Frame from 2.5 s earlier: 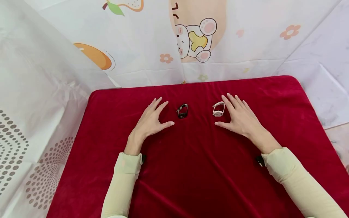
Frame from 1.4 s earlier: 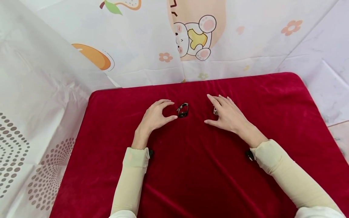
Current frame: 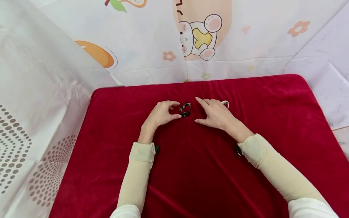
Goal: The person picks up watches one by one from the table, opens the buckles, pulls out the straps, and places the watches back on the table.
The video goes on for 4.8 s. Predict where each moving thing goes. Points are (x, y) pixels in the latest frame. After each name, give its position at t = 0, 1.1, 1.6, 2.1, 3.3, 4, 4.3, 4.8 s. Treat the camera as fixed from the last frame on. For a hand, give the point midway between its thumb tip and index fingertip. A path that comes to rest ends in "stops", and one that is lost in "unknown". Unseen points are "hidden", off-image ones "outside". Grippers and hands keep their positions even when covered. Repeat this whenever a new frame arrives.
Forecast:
right hand: (195, 109) (191, 110) (189, 110) (188, 110) (188, 109) (188, 107) stops

